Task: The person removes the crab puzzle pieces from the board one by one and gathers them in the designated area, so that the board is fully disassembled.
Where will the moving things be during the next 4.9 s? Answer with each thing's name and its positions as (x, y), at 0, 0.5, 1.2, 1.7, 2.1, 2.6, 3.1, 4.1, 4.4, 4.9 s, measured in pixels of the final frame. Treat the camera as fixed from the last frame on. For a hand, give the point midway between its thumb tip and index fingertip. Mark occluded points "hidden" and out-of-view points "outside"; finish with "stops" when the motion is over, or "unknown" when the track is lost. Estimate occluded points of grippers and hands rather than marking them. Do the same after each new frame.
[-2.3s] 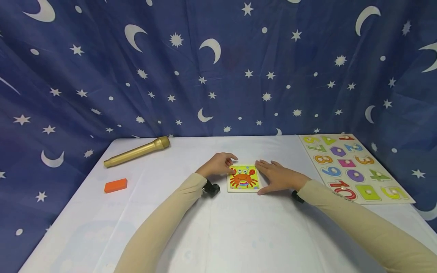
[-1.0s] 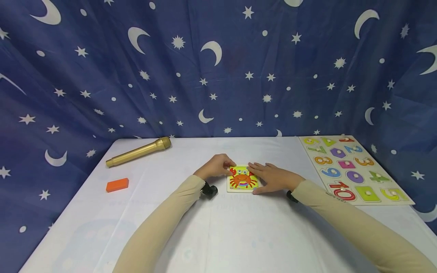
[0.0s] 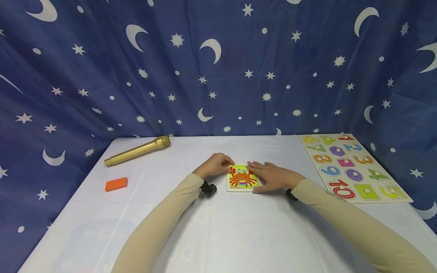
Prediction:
yellow puzzle piece with red crab claw: (234, 170) (233, 170) (233, 170) (234, 170) (233, 170) (233, 170) (234, 169) (192, 160) (189, 157) (185, 160)
left hand: (232, 169) (232, 169) (232, 169) (232, 169) (232, 169) (231, 170) (232, 169) (190, 159) (188, 156) (183, 159)

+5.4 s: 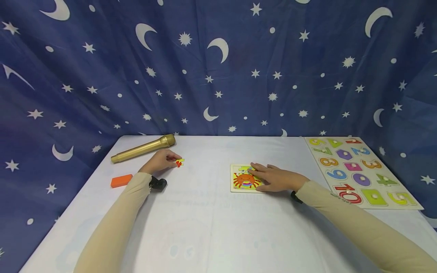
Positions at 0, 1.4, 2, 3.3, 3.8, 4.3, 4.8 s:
left hand: (178, 162) (241, 167) stops

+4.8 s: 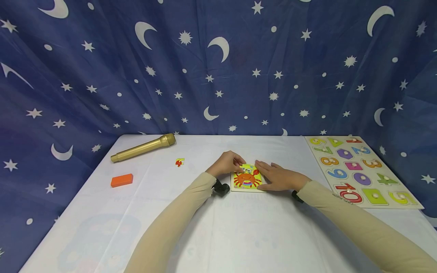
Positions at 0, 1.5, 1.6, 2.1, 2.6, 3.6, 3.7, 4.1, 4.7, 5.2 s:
yellow puzzle piece with crab eyes: (247, 167) (197, 154) (193, 155) (192, 159) stops
left hand: (244, 168) (194, 155) (190, 156) (189, 160) (182, 161) (190, 160) (189, 160) (183, 161) (176, 161) (190, 154)

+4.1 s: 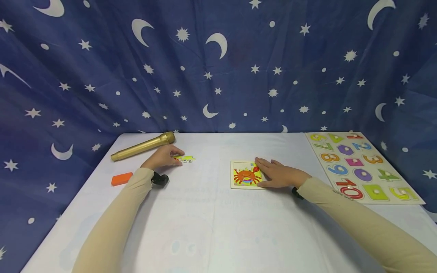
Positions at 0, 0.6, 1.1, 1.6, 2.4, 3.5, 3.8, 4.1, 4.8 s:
left hand: (183, 159) (176, 160) (189, 152) (232, 158) (251, 168) stops

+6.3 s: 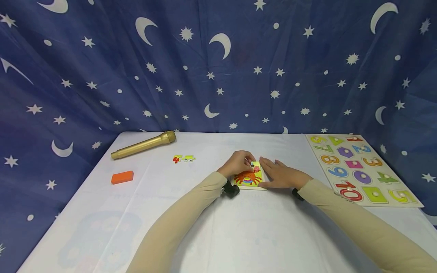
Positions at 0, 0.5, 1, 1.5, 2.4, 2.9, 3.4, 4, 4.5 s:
yellow puzzle piece with red crab claw: (256, 166) (256, 165) (250, 159) (220, 150) (201, 159) stops
left hand: (254, 166) (254, 165) (247, 158) (218, 149) (198, 158) (198, 158) (194, 158) (190, 158) (212, 154)

